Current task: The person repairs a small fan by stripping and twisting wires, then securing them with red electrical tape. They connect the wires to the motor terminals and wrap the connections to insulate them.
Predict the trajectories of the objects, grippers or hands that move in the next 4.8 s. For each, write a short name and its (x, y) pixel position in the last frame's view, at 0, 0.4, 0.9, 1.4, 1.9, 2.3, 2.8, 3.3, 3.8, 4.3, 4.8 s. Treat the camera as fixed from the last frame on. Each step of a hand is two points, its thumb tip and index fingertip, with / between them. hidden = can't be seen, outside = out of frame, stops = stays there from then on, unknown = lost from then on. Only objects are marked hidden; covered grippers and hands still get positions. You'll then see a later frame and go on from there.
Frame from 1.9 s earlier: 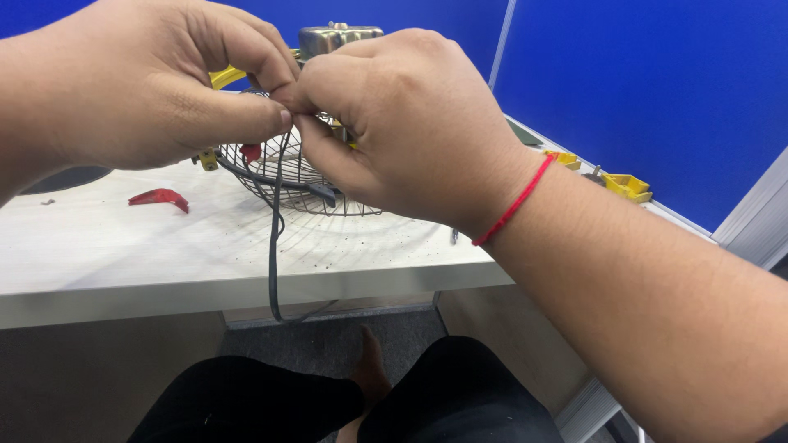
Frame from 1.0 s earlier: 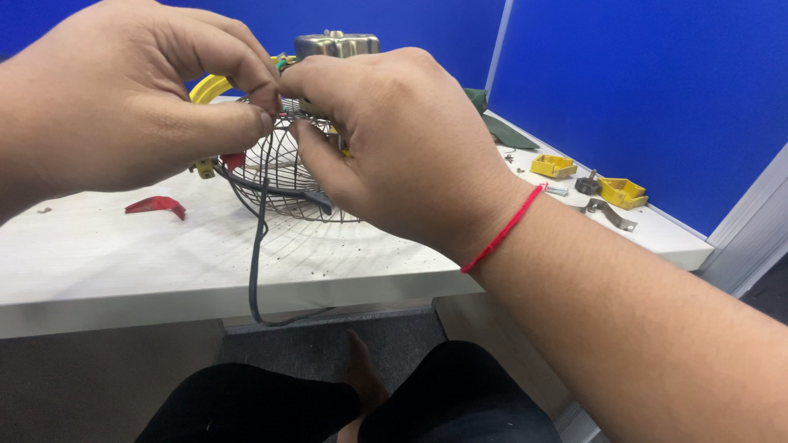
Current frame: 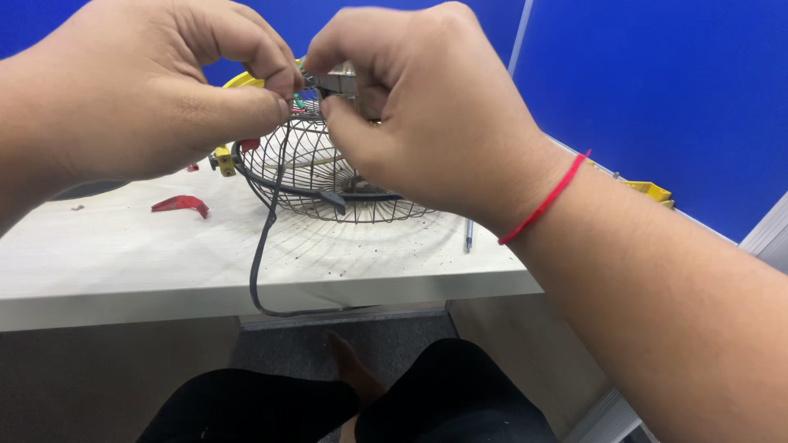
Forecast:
black power cord: (256, 265) (266, 266) (246, 245) (270, 252) (266, 243) (258, 247) (265, 255) (248, 258) (240, 246) (239, 258) (253, 248)
thin red motor wire: hidden hidden hidden (274, 87) (255, 97) (219, 100) (235, 102) (235, 91) (258, 83) (242, 73) (271, 73)
left hand: (279, 114)/(279, 115) (279, 119)/(283, 124) (274, 116)/(263, 106) (263, 127)/(236, 61) (259, 107)/(240, 86) (215, 111)/(206, 106) (230, 112)/(220, 104) (245, 101)/(214, 71) (265, 101)/(243, 62) (256, 91)/(247, 55) (283, 106)/(258, 56)
right hand: (324, 102)/(307, 82) (308, 118)/(296, 111) (301, 97)/(320, 104) (308, 95)/(336, 99) (291, 119)/(300, 131) (255, 143)/(246, 125) (258, 122)/(269, 117) (265, 106)/(283, 109) (296, 97)/(322, 100) (289, 105)/(294, 102) (308, 100)/(320, 111)

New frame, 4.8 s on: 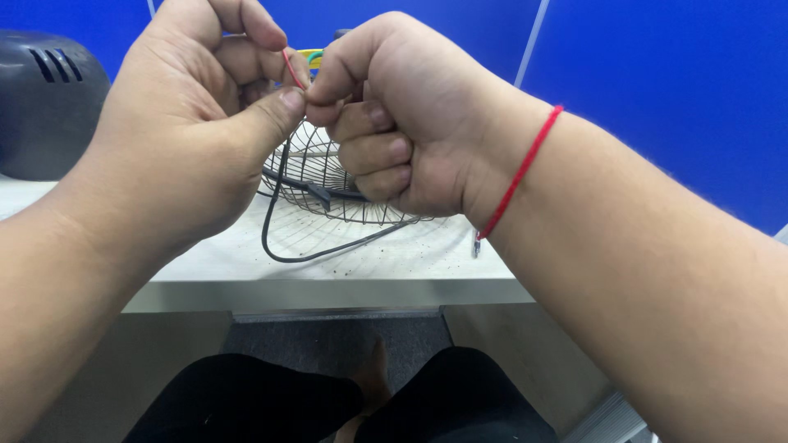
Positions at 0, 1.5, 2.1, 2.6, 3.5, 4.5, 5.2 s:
black power cord: (265, 240) (292, 228) (267, 233) (246, 248) (207, 261) (220, 255) (227, 254)
thin red motor wire: (291, 65) (321, 71) (272, 44) (267, 51) (239, 66) (258, 72) (266, 72)
left hand: (301, 99)/(279, 48) (317, 86)/(292, 51) (261, 77)/(240, 56) (240, 78)/(240, 65) (208, 107)/(219, 84) (218, 131)/(226, 106) (204, 134)/(217, 114)
right hand: (326, 94)/(337, 106) (354, 83)/(367, 95) (295, 107)/(276, 80) (282, 135)/(248, 91) (554, 138)/(556, 136) (532, 149)/(547, 164) (533, 148)/(546, 162)

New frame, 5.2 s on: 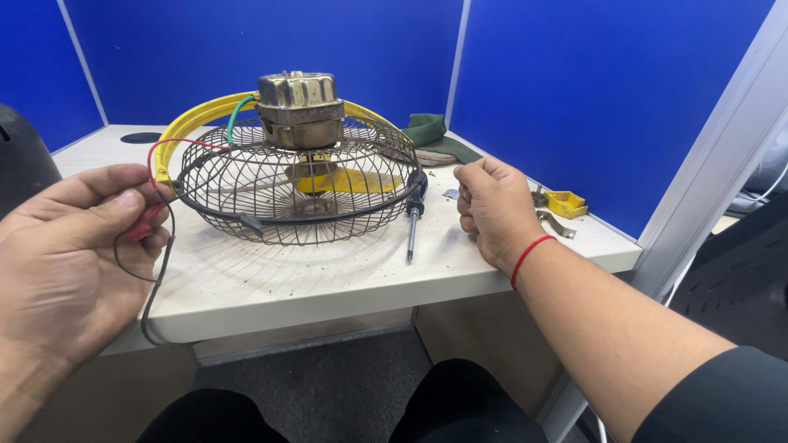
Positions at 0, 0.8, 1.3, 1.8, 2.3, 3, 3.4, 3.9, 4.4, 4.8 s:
red electrical tape strip: (125, 245) (125, 245) (133, 234) (154, 236) (210, 239) (226, 260) (216, 204) (159, 200) (162, 179) (159, 172)
black power cord: (146, 314) (148, 339) (148, 339) (148, 339) (148, 339) (132, 345) (141, 338) (163, 331) (168, 336) (177, 329)
thin red motor wire: (171, 140) (189, 167) (189, 167) (189, 167) (189, 167) (184, 170) (172, 159) (178, 143) (178, 138) (183, 127)
left hand: (129, 194)/(141, 173) (35, 192)/(24, 174) (98, 248)/(97, 239) unknown
right hand: (457, 169)/(470, 182) (452, 170)/(466, 183) (457, 173)/(471, 187) (372, 130)/(359, 148) (221, 252)/(208, 257) (241, 265)/(232, 278) (221, 205)/(220, 212) (176, 191)/(173, 196) (176, 185)/(180, 199) (171, 172)/(167, 185)

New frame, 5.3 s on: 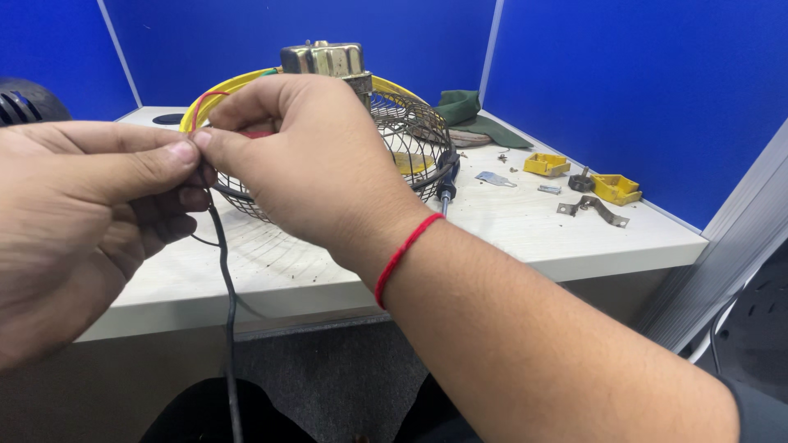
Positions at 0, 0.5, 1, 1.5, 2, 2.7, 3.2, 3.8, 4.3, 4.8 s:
red electrical tape strip: (252, 132) (176, 140) (177, 130) (201, 113) (183, 103) (266, 96) (271, 126) (236, 139) (204, 151) (222, 133)
black power cord: (232, 314) (207, 327) (204, 328) (223, 302) (191, 291) (199, 285) (232, 308) (216, 305) (201, 298) (236, 297)
thin red motor wire: (207, 95) (170, 92) (207, 97) (239, 79) (247, 81) (231, 83) (235, 89) (231, 72) (231, 68) (224, 65)
left hand: (183, 142)/(206, 154) (136, 134)/(158, 147) (169, 131)/(181, 140) (181, 134)/(195, 129) (153, 105)/(98, 76) (154, 114)/(137, 91) (220, 111)/(219, 104) (215, 101)/(200, 76) (209, 97)/(188, 74) (196, 130)/(215, 133)
right hand: (196, 135)/(207, 129) (205, 131)/(220, 111) (176, 144)/(176, 142) (216, 115)/(202, 125) (223, 120)/(217, 126) (232, 117)/(223, 110) (234, 129)/(235, 116) (246, 128)/(272, 114) (234, 128)/(224, 123) (243, 124)/(247, 101)

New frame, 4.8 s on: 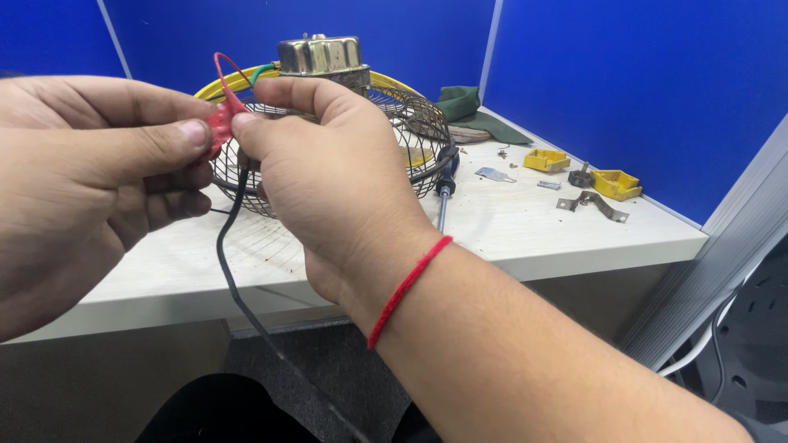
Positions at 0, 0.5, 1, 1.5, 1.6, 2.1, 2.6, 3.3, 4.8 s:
red electrical tape strip: (219, 127) (209, 129) (244, 115) (276, 97) (273, 101) (252, 126) (218, 125) (203, 113) (209, 124)
black power cord: (234, 293) (234, 296) (233, 287) (249, 300) (247, 295) (248, 286) (220, 291) (224, 294) (260, 305)
thin red motor wire: (219, 55) (197, 74) (222, 69) (197, 74) (197, 71) (207, 69) (207, 79) (210, 56) (199, 67)
left hand: (193, 124)/(212, 127) (179, 120)/(211, 128) (141, 74)/(219, 116) (226, 95)/(246, 113) (225, 93)/(243, 112) (205, 109)/(181, 88) (189, 117)/(183, 92) (189, 123)/(200, 127) (186, 93)/(225, 111)
right hand: (240, 118)/(244, 94) (241, 109)/(239, 95) (237, 114)/(226, 114) (260, 93)/(241, 107) (264, 100)/(259, 111) (236, 124)/(233, 123) (214, 131)/(220, 152) (231, 102)/(225, 100) (235, 112)/(224, 128)

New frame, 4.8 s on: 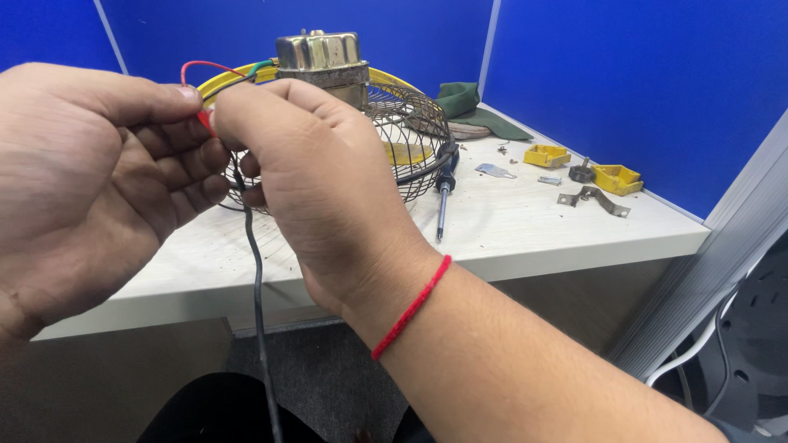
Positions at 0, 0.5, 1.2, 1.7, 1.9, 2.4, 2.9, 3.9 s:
red electrical tape strip: (206, 121) (225, 114) (231, 116) (230, 113) (212, 109) (206, 113) (190, 140) (185, 117)
black power cord: (259, 302) (243, 297) (250, 289) (263, 293) (254, 290) (260, 287) (226, 295) (223, 305)
thin red motor wire: (195, 63) (198, 55) (192, 54) (188, 64) (177, 61) (185, 60) (195, 55) (192, 72)
left hand: (182, 89)/(222, 107) (179, 76)/(219, 99) (185, 100)/(195, 100) (176, 98)/(195, 112) (166, 91)/(193, 114) (184, 84)/(223, 113) (184, 90)/(208, 120) (141, 112)/(141, 101)
right hand: (231, 108)/(220, 124) (257, 95)/(253, 118) (255, 106)/(259, 107) (278, 100)/(268, 105) (279, 72)/(265, 72) (208, 111)/(216, 130) (196, 115)/(190, 139) (194, 136)/(197, 121)

